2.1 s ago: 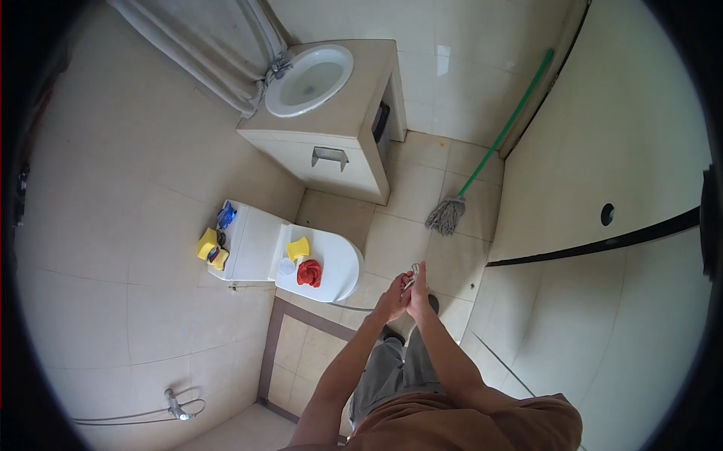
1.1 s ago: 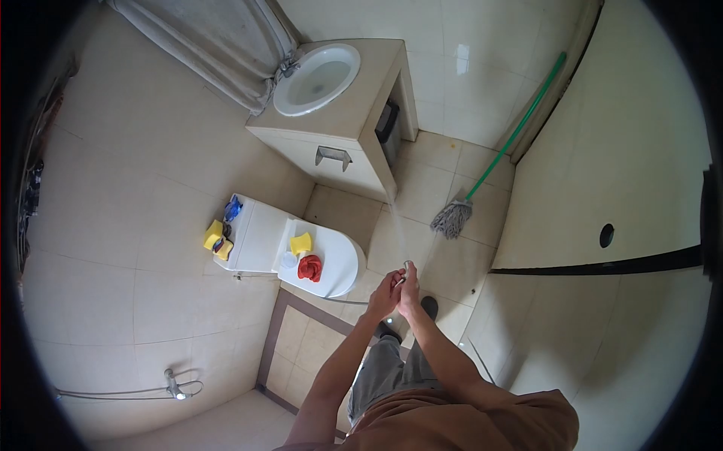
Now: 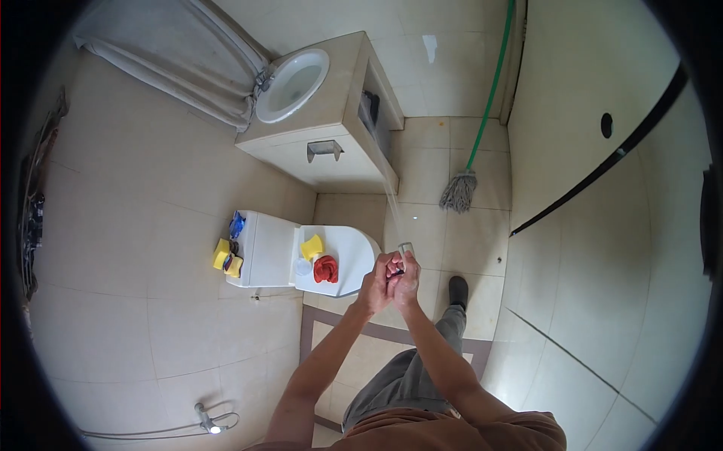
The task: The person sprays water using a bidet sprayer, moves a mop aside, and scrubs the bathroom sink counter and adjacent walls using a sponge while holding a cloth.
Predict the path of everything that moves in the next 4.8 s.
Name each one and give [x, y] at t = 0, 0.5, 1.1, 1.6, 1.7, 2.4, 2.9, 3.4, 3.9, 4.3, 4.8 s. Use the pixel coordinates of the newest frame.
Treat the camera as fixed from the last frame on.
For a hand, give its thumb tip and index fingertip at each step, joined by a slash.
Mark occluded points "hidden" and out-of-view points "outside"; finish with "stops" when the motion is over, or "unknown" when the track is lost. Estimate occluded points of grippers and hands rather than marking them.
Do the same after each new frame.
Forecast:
chrome bidet sprayer: [404, 254] [415, 261] [420, 267] [393, 267] [377, 265] [323, 217] [308, 194] [271, 202] [246, 207] [242, 200] [255, 204]
left hand: [398, 274]/[393, 254] [407, 282]/[405, 262] [412, 286]/[411, 267] [385, 287]/[380, 266] [371, 287]/[365, 266] [319, 237]/[318, 219] [302, 213]/[302, 197] [273, 225]/[269, 208] [254, 228]/[247, 213] [254, 218]/[243, 206] [273, 220]/[260, 214]
right hand: [409, 252]/[394, 263] [420, 258]/[407, 269] [425, 263]/[412, 274] [393, 267]/[380, 276] [376, 265]/[365, 275] [317, 214]/[313, 223] [302, 192]/[299, 201] [264, 198]/[263, 211] [237, 203]/[239, 216] [235, 198]/[241, 212] [241, 204]/[252, 217]

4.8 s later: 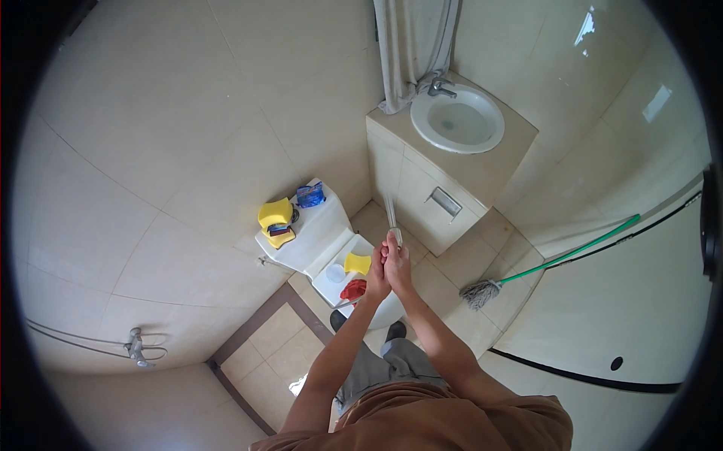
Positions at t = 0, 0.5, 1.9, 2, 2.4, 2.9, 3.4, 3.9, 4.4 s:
chrome bidet sprayer: [395, 238] [394, 255] [418, 241] [411, 242] [400, 265] [400, 259] [437, 279] [448, 293] [452, 297]
left hand: [398, 264]/[387, 245] [399, 277]/[388, 261] [415, 264]/[413, 247] [413, 267]/[405, 247] [401, 290]/[392, 270] [393, 276]/[392, 257] [427, 301]/[426, 275] [433, 286]/[441, 279] [437, 313]/[443, 289]
right hand: [391, 234]/[384, 249] [383, 252]/[384, 265] [405, 238]/[404, 250] [400, 238]/[399, 251] [387, 262]/[388, 274] [385, 257]/[383, 266] [427, 272]/[420, 281] [441, 287]/[432, 293] [443, 292]/[436, 294]

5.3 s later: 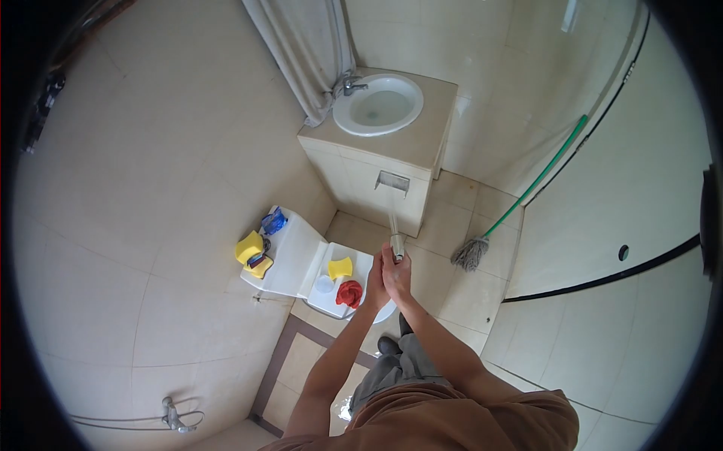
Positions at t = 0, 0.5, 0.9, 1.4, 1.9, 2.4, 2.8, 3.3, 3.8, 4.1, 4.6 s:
chrome bidet sprayer: [398, 247] [357, 247] [356, 260] [368, 257] [370, 258] [384, 260] [396, 266] [398, 281] [427, 284] [440, 287] [452, 305]
left hand: [393, 266]/[390, 250] [350, 265]/[354, 250] [371, 280]/[355, 267] [375, 278]/[366, 264] [383, 279]/[368, 264] [392, 284]/[379, 266] [400, 291]/[388, 271] [403, 305]/[392, 287] [429, 306]/[418, 287] [443, 310]/[432, 290] [450, 324]/[442, 308]
right hand: [385, 245]/[386, 258] [343, 248]/[349, 259] [342, 262]/[350, 271] [353, 260]/[361, 270] [358, 258]/[366, 269] [371, 260]/[377, 270] [383, 265]/[384, 275] [387, 280]/[388, 289] [417, 283]/[414, 295] [431, 287]/[428, 301] [444, 302]/[440, 315]

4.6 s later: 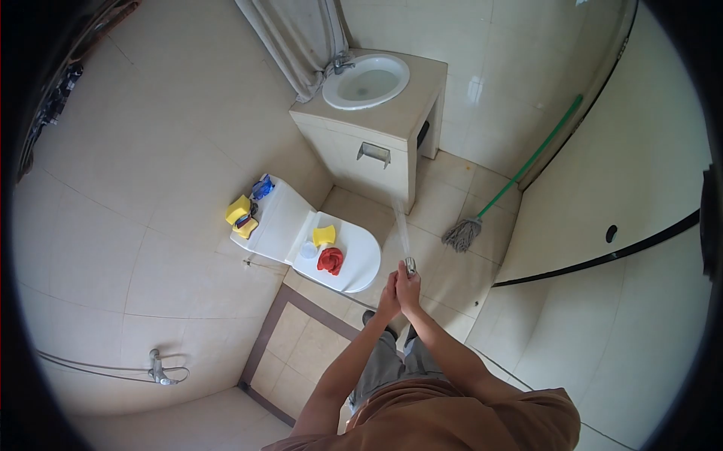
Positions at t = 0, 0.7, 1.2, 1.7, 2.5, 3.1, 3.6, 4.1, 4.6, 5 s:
chrome bidet sprayer: [410, 267] [433, 273] [439, 279] [443, 278] [430, 273] [389, 245] [329, 225] [325, 234] [328, 234] [322, 224]
left hand: [408, 288]/[401, 270] [425, 290]/[421, 272] [427, 291]/[426, 269] [433, 293]/[434, 273] [424, 290]/[418, 268] [388, 267]/[379, 244] [335, 244]/[328, 228] [336, 244]/[336, 234] [344, 252]/[341, 239] [331, 246]/[322, 232]
right hand: [401, 263]/[398, 276] [428, 264]/[421, 278] [433, 268]/[423, 280] [438, 268]/[426, 281] [421, 266]/[414, 276] [377, 242]/[376, 251] [313, 225]/[322, 236] [298, 234]/[311, 243] [306, 235]/[319, 244] [305, 224]/[316, 237]

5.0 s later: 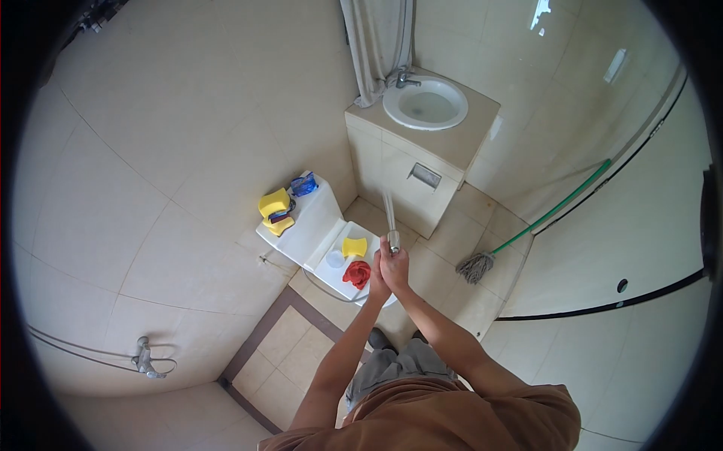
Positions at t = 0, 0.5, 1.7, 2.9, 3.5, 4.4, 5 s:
chrome bidet sprayer: [394, 241] [416, 254] [468, 282] [395, 239] [386, 229] [447, 241] [367, 237]
left hand: [397, 265]/[390, 249] [416, 277]/[410, 259] [455, 303]/[451, 283] [394, 261]/[381, 240] [388, 255]/[378, 232] [436, 266]/[435, 239] [373, 261]/[364, 239]
right hand: [381, 239]/[385, 253] [405, 250]/[407, 263] [452, 276]/[446, 288] [379, 235]/[378, 251] [373, 223]/[371, 237] [437, 233]/[428, 245] [357, 234]/[357, 247]

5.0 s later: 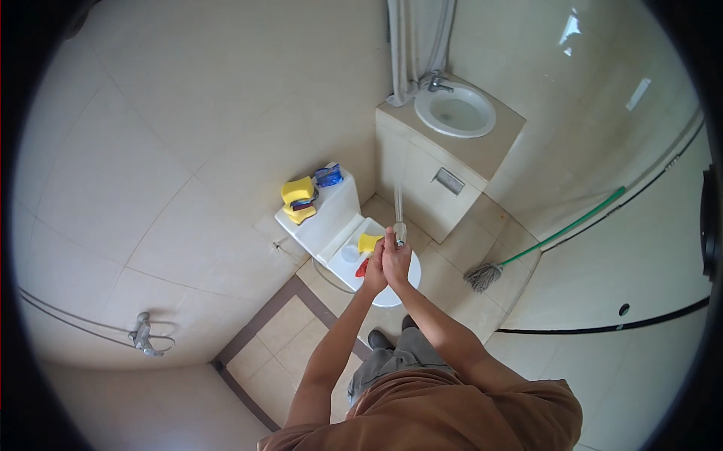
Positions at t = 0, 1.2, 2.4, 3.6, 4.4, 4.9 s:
chrome bidet sprayer: [400, 235] [281, 257] [269, 243] [274, 240] stops
small yellow sponge: [368, 242] [368, 242] [368, 242] [354, 239] [348, 251] [349, 253]
left hand: [400, 259]/[393, 236] [283, 263]/[290, 259] [274, 244]/[278, 245] [359, 256]/[335, 248] [359, 258]/[342, 244] [359, 259]/[342, 245]
right hand: [388, 231]/[385, 243] [290, 261]/[283, 254] [276, 251]/[273, 242] [357, 242]/[350, 231] [349, 252]/[351, 252] [349, 252]/[351, 252]

